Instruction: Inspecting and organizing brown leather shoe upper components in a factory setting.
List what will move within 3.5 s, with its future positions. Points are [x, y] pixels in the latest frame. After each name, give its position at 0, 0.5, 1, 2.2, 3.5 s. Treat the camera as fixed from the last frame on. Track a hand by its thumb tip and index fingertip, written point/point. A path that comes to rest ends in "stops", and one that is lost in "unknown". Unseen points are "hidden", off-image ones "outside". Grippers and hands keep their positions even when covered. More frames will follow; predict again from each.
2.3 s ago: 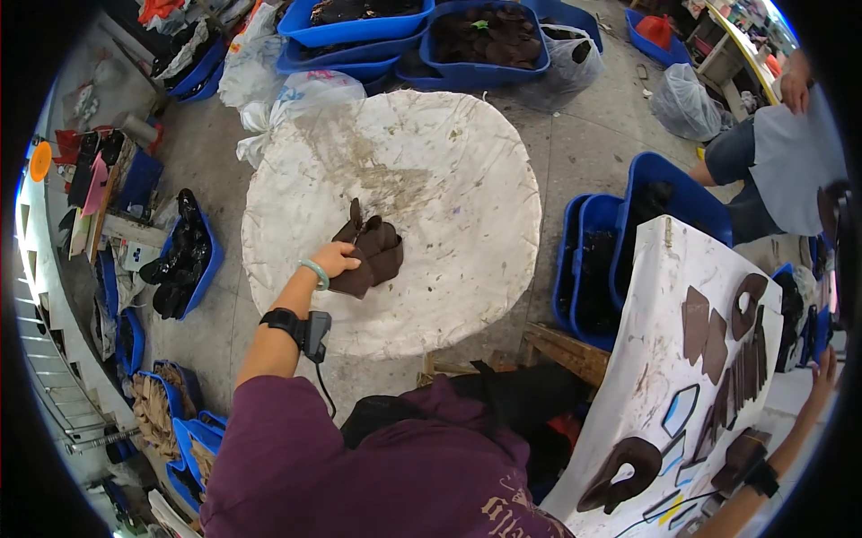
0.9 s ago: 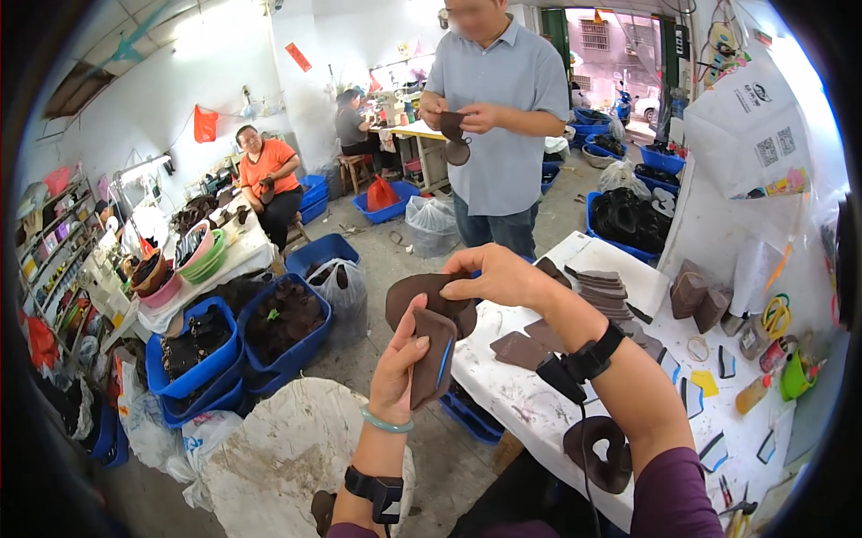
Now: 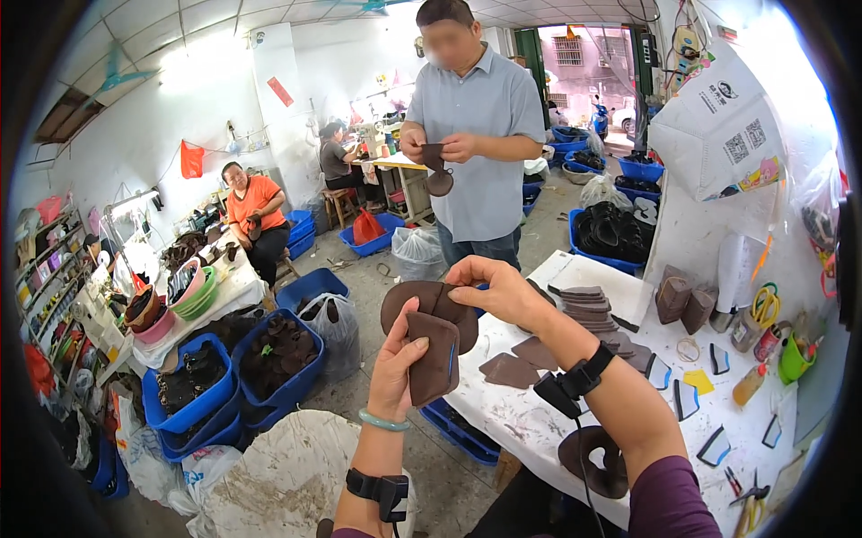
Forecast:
small brown leather heel piece: [434, 359] [438, 353] [440, 358] [386, 435] [443, 458]
curved brown leather shoe upper: [427, 304] [425, 298] [414, 304] [344, 390] [414, 380]
left hand: [424, 343]/[416, 301] [428, 337]/[418, 296] [428, 343]/[418, 302] [378, 424]/[354, 387] [436, 452]/[425, 399]
right hand: [453, 295]/[449, 281] [455, 292]/[450, 277] [453, 295]/[450, 284] [352, 323]/[345, 295] [442, 382]/[438, 376]

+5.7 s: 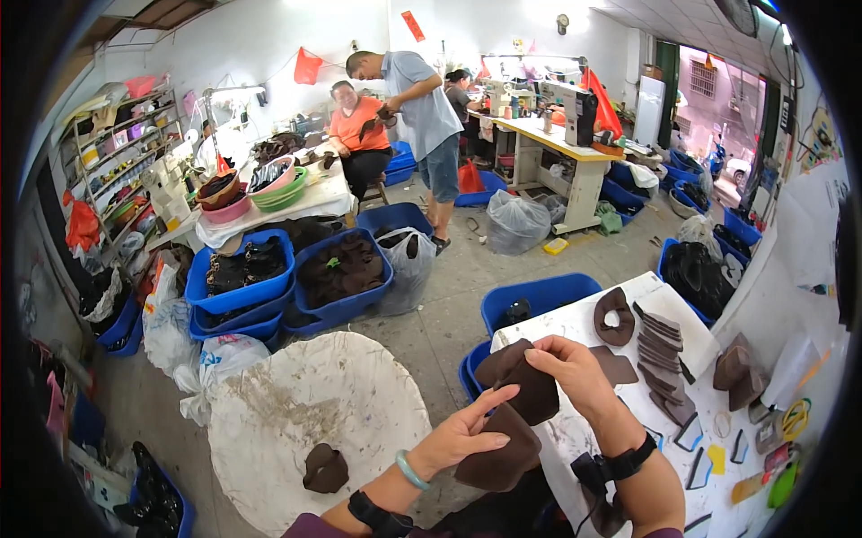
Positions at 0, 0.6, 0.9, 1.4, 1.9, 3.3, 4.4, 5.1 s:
small brown leather heel piece: [500, 452] [468, 445] [373, 432] [360, 463] [539, 460] [580, 478] [605, 525] outside
curved brown leather shoe upper: [520, 378] [485, 380] [367, 379] [320, 465] stops
left hand: [506, 441]/[515, 390] [472, 435]/[475, 388] [370, 420]/[364, 387] [359, 454]/[355, 446] [546, 447]/[553, 441] [570, 463]/[594, 442] [594, 507]/[591, 499] [583, 533]/[576, 535]
right hand: [531, 352]/[530, 355] [525, 362]/[516, 359] [526, 363]/[518, 362] [527, 383]/[519, 381] [565, 436]/[559, 431] [594, 444]/[582, 450] [613, 531]/[605, 503] outside

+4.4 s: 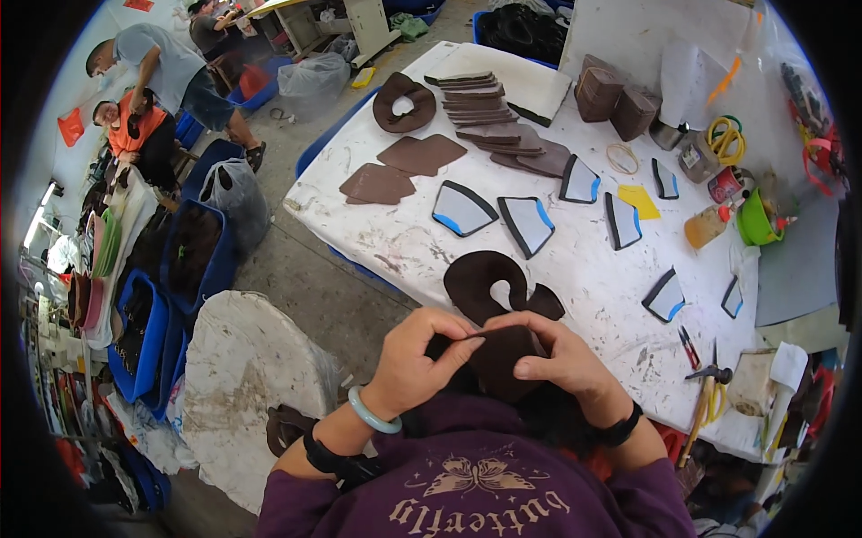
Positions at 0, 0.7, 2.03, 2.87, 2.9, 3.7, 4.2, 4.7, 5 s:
small brown leather heel piece: [505, 360] [569, 395] [517, 413] [562, 406] stops
horseshoe-shaped brown leather shoe upper: [496, 284] [496, 284] [510, 295] [563, 307] [563, 307] [572, 319] [570, 320] [563, 313] [562, 312]
left hand: [474, 342]/[459, 335] [514, 358]/[511, 361] [508, 360]/[506, 338] [546, 360]/[542, 340] [546, 361]/[541, 341] [549, 373]/[548, 354] [548, 374]/[546, 354] [549, 363]/[545, 348] [548, 361]/[544, 347]
right hand: [514, 370]/[491, 326] [575, 386]/[571, 376] [506, 387]/[493, 368] [566, 385]/[563, 376] [565, 386]/[561, 377] [563, 386]/[561, 377] [563, 387]/[560, 378] [568, 391]/[570, 370] [567, 393]/[568, 364]

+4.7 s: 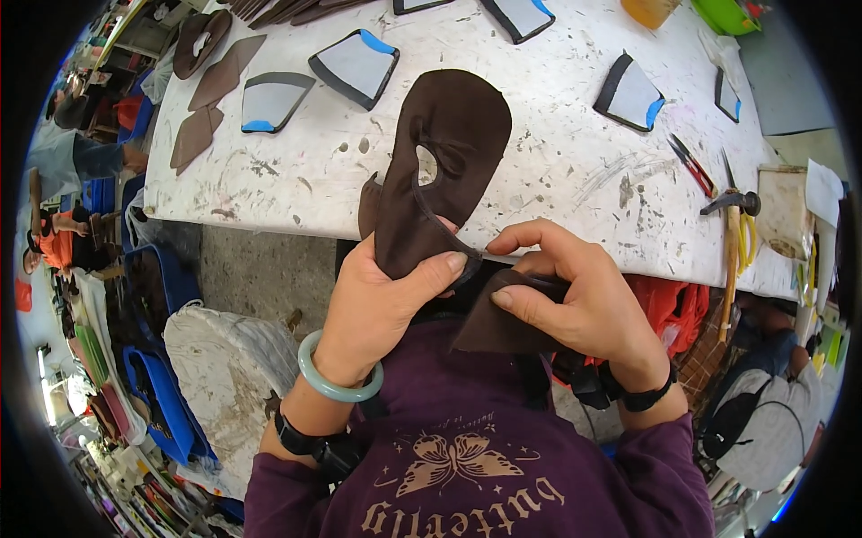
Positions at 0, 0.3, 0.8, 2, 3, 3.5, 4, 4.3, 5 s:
small brown leather heel piece: [504, 320] [502, 319] [491, 332] [497, 302] [494, 302] [494, 302] [497, 305] [499, 310] [388, 294]
horseshoe-shaped brown leather shoe upper: [436, 167] [435, 166] [430, 163] [432, 165] [439, 165] [442, 170] [443, 174] [445, 175] [400, 177]
left hand: [456, 255]/[447, 231] [454, 253]/[445, 229] [452, 246]/[446, 222] [446, 251]/[446, 228] [456, 255]/[451, 229] [462, 262]/[456, 237] [465, 272]/[457, 244] [463, 275]/[458, 245] [377, 293]/[358, 276]
right hand: [506, 294]/[501, 254] [505, 298]/[492, 246] [494, 317]/[483, 249] [493, 278]/[487, 210] [496, 278]/[484, 222] [495, 276]/[488, 235] [490, 272]/[488, 259] [487, 267]/[481, 265] [417, 264]/[415, 248]

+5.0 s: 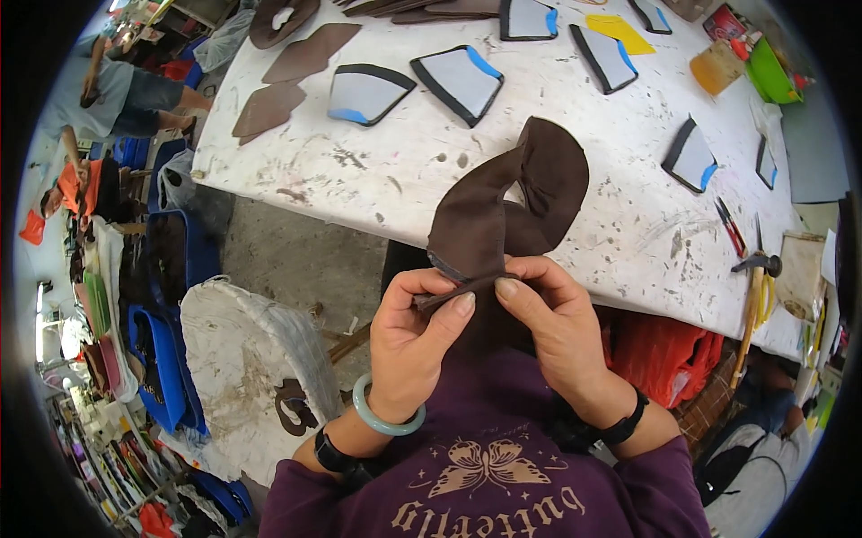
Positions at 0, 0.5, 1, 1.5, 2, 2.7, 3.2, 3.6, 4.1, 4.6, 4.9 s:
small brown leather heel piece: [471, 307] [446, 309] [439, 329] [410, 309] [437, 325] [444, 328] [424, 318] [428, 313] [434, 315] [428, 325] [414, 323]
horseshoe-shaped brown leather shoe upper: [505, 199] [483, 195] [521, 237] [512, 264] [505, 275] [504, 274] [516, 287] [531, 294] [529, 293] [534, 288] [551, 268]
left hand: [462, 304]/[446, 285] [438, 291]/[419, 277] [450, 305]/[430, 269] [428, 292]/[425, 269] [393, 313]/[439, 315] [426, 327]/[446, 312] [439, 300]/[434, 279] [450, 303]/[439, 270] [453, 305]/[437, 269] [458, 307]/[445, 268] [469, 294]/[455, 261]
right hand: [505, 283]/[500, 267] [485, 288]/[472, 264] [547, 263]/[568, 186] [480, 257]/[473, 237] [489, 270]/[482, 260] [489, 267]/[474, 254] [481, 265]/[467, 268] [483, 268]/[466, 274] [483, 270]/[468, 273] [499, 268]/[485, 260] [499, 233]/[495, 229]

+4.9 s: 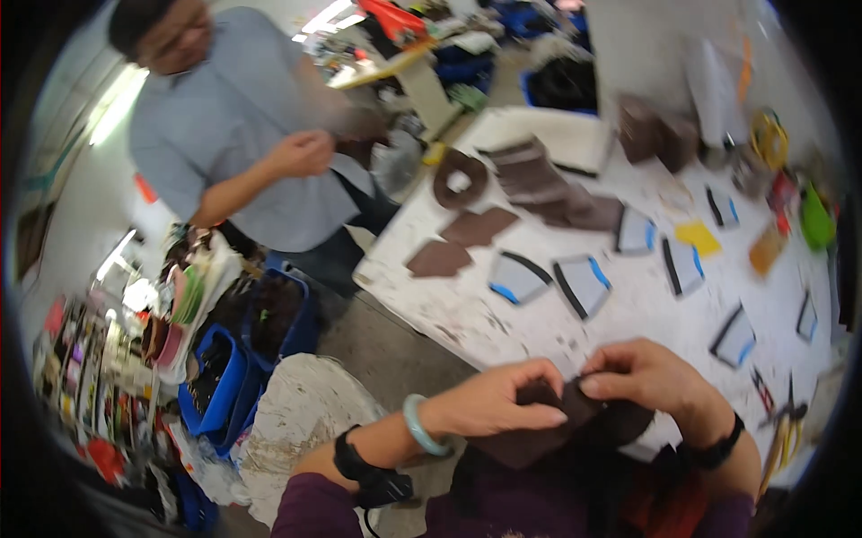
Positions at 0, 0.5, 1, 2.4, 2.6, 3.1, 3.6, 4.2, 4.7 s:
small brown leather heel piece: [523, 430] [507, 418] [486, 427] [294, 366] [299, 381] [297, 389] [317, 357] [146, 260] [190, 248]
horseshoe-shaped brown leather shoe upper: [609, 412] [593, 400] [572, 400] [353, 345] [353, 353] [349, 364] [367, 325] [243, 179] [259, 181]
left hand: [560, 419]/[556, 400] [550, 403]/[548, 387] [510, 405]/[520, 389] [306, 362]/[306, 351] [306, 369]/[308, 360] [301, 376]/[302, 367] [319, 336]/[321, 327] [162, 219]/[174, 215] [210, 203]/[224, 202]
right hand: [585, 388]/[583, 387] [575, 365]/[571, 365] [544, 360]/[539, 360] [323, 321]/[330, 329] [318, 330]/[325, 336] [319, 333]/[325, 338] [217, 176]/[190, 195] unknown

